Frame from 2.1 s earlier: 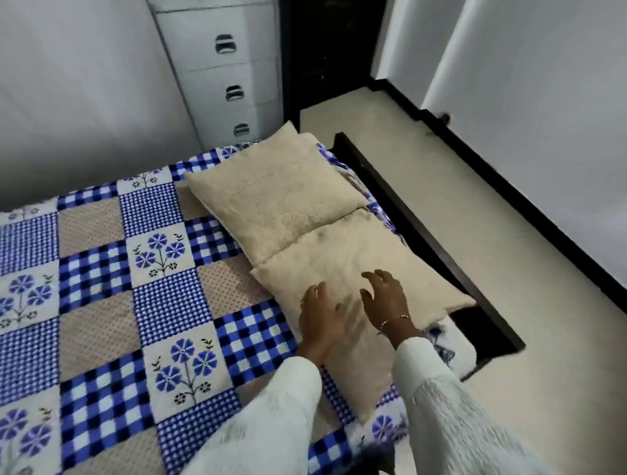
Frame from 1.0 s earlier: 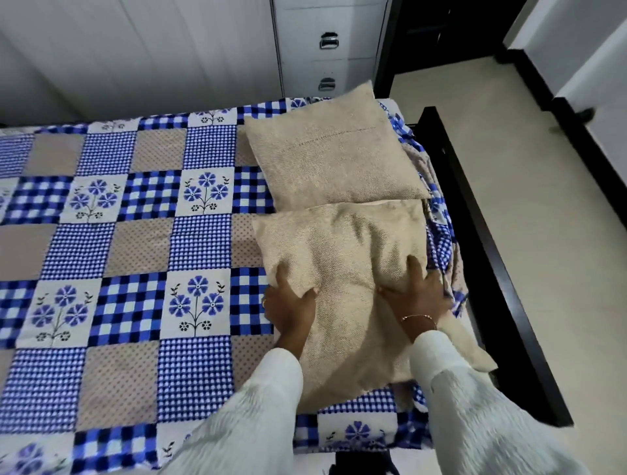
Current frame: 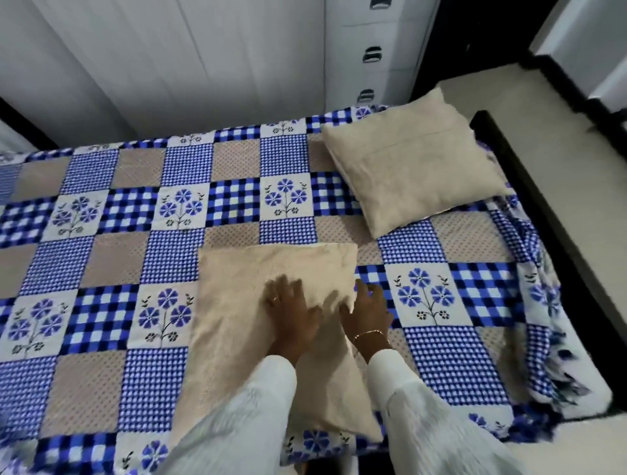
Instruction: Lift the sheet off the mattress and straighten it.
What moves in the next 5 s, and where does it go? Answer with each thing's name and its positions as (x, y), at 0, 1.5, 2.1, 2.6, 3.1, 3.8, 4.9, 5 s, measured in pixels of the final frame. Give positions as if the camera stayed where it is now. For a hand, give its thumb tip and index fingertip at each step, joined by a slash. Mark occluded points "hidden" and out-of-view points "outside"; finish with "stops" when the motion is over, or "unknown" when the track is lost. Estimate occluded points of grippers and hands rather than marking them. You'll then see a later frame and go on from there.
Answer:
beige pillow with seam: (411, 165) (396, 163) (275, 207) (268, 203) stops
blue checkered patchwork sheet: (176, 255) (176, 255) (176, 255) (176, 255) (425, 266) (309, 248) (373, 192) (370, 188)
left hand: (320, 297)/(297, 274) (375, 184)/(360, 160) (236, 222)/(230, 202) (390, 281)/(393, 273) (453, 372)/(460, 348) (310, 287)/(306, 283) (378, 185)/(384, 156) (369, 179)/(379, 154)
right hand: (341, 301)/(360, 278) (427, 156)/(436, 139) (299, 200)/(309, 186) (400, 261)/(409, 245) (510, 366)/(518, 340) (332, 301)/(323, 277) (403, 176)/(425, 154) (401, 166)/(415, 144)

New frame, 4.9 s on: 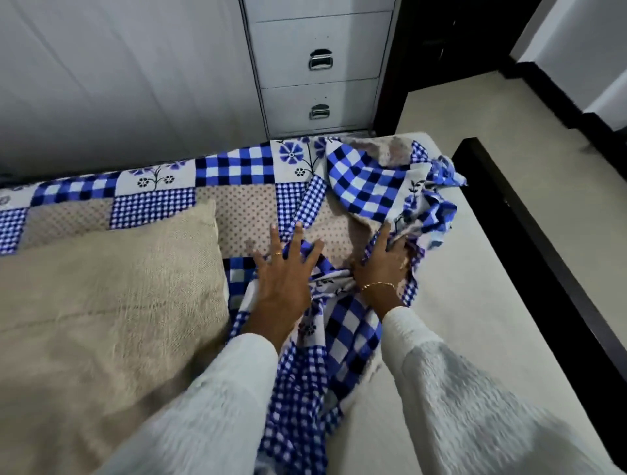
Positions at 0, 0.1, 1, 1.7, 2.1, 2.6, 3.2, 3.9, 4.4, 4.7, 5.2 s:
beige pillow: outside outside outside outside outside outside (445, 430) (478, 406) stops
beige pillow with seam: (98, 338) (98, 338) (98, 338) (98, 338) (98, 338) (98, 338) (98, 338) (98, 338) (98, 338) (86, 366) (31, 326)
blue checkered patchwork sheet: (313, 274) (309, 265) (255, 233) outside stops
left hand: (311, 281)/(320, 231) (298, 267)/(312, 226) (241, 287)/(236, 273) outside outside unknown
right hand: (356, 259)/(390, 222) (354, 240)/(375, 204) (254, 231)/(264, 215) outside outside unknown

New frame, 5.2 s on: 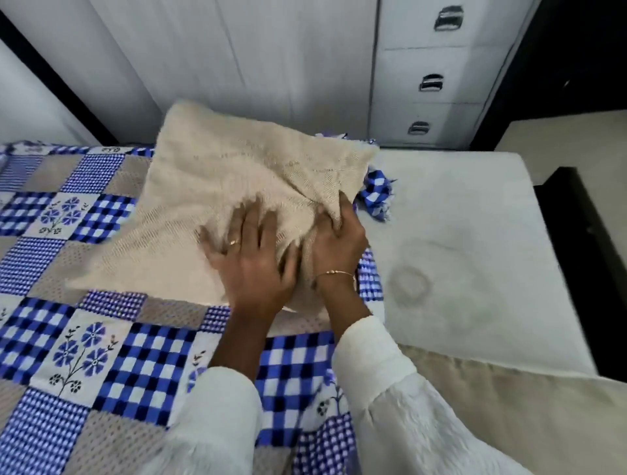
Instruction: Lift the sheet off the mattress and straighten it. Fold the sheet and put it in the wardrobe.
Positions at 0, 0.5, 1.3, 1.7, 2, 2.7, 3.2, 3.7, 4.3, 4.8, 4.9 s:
beige pillow with seam: (245, 206) (543, 125) (282, 198) stops
blue checkered patchwork sheet: (127, 333) (127, 333) (127, 333) (13, 395) outside outside outside outside outside outside outside
left hand: (288, 239)/(269, 214) (568, 171)/(532, 145) (360, 342)/(314, 309) (210, 426)/(205, 405) outside outside outside unknown
right hand: (322, 209)/(340, 190) (604, 127)/(614, 113) (416, 314)/(413, 302) (217, 406)/(276, 383) (37, 319)/outside outside unknown

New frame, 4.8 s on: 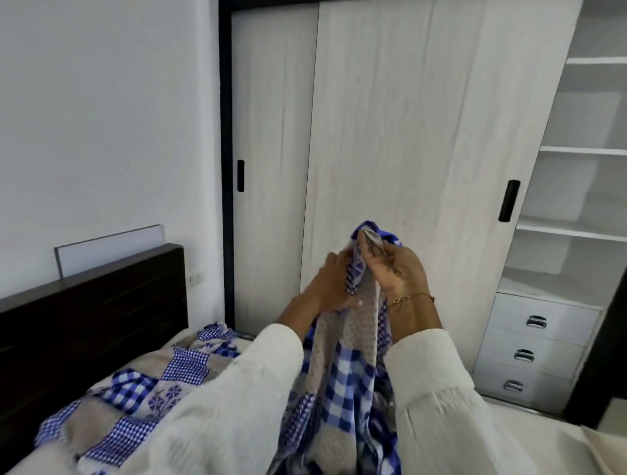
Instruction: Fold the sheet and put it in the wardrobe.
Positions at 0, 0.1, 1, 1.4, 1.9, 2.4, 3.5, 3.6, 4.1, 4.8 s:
blue checkered patchwork sheet: (338, 377) (342, 384) (383, 405) (376, 420) (383, 443) (387, 436) (373, 428) (373, 429) (356, 422) (370, 433)
left hand: (360, 298)/(355, 259) (340, 288)/(334, 272) (402, 237)/(404, 241) (397, 296)/(392, 285) (379, 322)/(370, 320) (379, 344)/(380, 305) (379, 316)/(380, 320) (370, 313)/(366, 312) (278, 345)/(271, 331) (356, 323)/(356, 317)
right hand: (375, 243)/(367, 230) (387, 245)/(373, 235) (427, 288)/(440, 268) (462, 292)/(449, 282) (502, 297)/(494, 287) (480, 281)/(481, 306) (426, 292)/(425, 301) (426, 291)/(427, 299) (507, 292)/(506, 296) (485, 313)/(469, 297)

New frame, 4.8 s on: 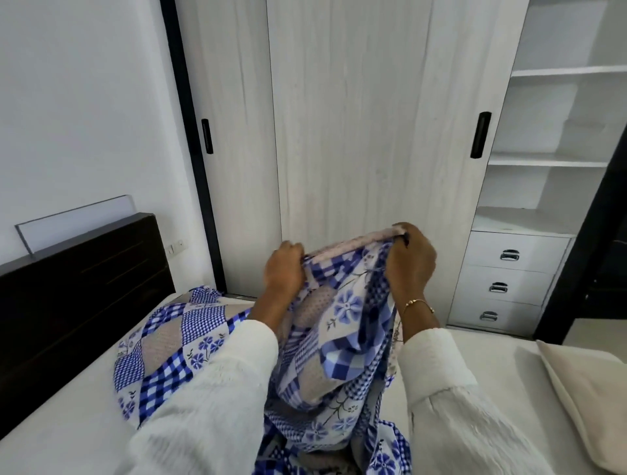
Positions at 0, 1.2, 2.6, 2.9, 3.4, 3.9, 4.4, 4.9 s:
blue checkered patchwork sheet: (318, 357) (316, 389) (333, 397) (315, 384) (308, 395) (312, 384) (316, 398) (309, 397)
left hand: (296, 262)/(297, 256) (331, 296)/(326, 296) (329, 294)/(323, 286) (268, 320)/(267, 308) (334, 302)/(342, 295) (301, 297)/(304, 290) (356, 301)/(358, 296) (332, 313)/(327, 316)
right hand: (407, 237)/(396, 224) (398, 266)/(396, 267) (368, 270)/(369, 270) (429, 281)/(429, 282) (333, 299)/(337, 282) (441, 299)/(439, 299) (350, 308)/(353, 288) (430, 317)/(424, 315)

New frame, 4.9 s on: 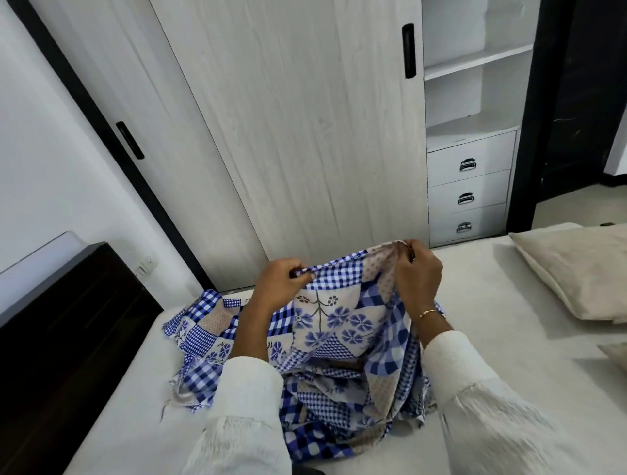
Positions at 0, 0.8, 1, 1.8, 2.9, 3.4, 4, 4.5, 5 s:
blue checkered patchwork sheet: (318, 357) (342, 361) (348, 361) (349, 353) (349, 340) (361, 345) (358, 338) (354, 341) (364, 347)
left hand: (315, 273)/(311, 278) (383, 289)/(378, 266) (369, 270)/(374, 271) (344, 231)/(340, 229) (335, 205)/(339, 206) (370, 239)/(364, 218) (379, 222)/(378, 238) (331, 222)/(319, 214) (387, 237)/(390, 239)
right hand: (407, 244)/(402, 244) (376, 267)/(378, 253) (379, 262)/(384, 252) (414, 241)/(411, 249) (428, 280)/(420, 282) (425, 244)/(415, 238) (418, 272)/(412, 274) (440, 264)/(434, 254) (420, 267)/(414, 262)

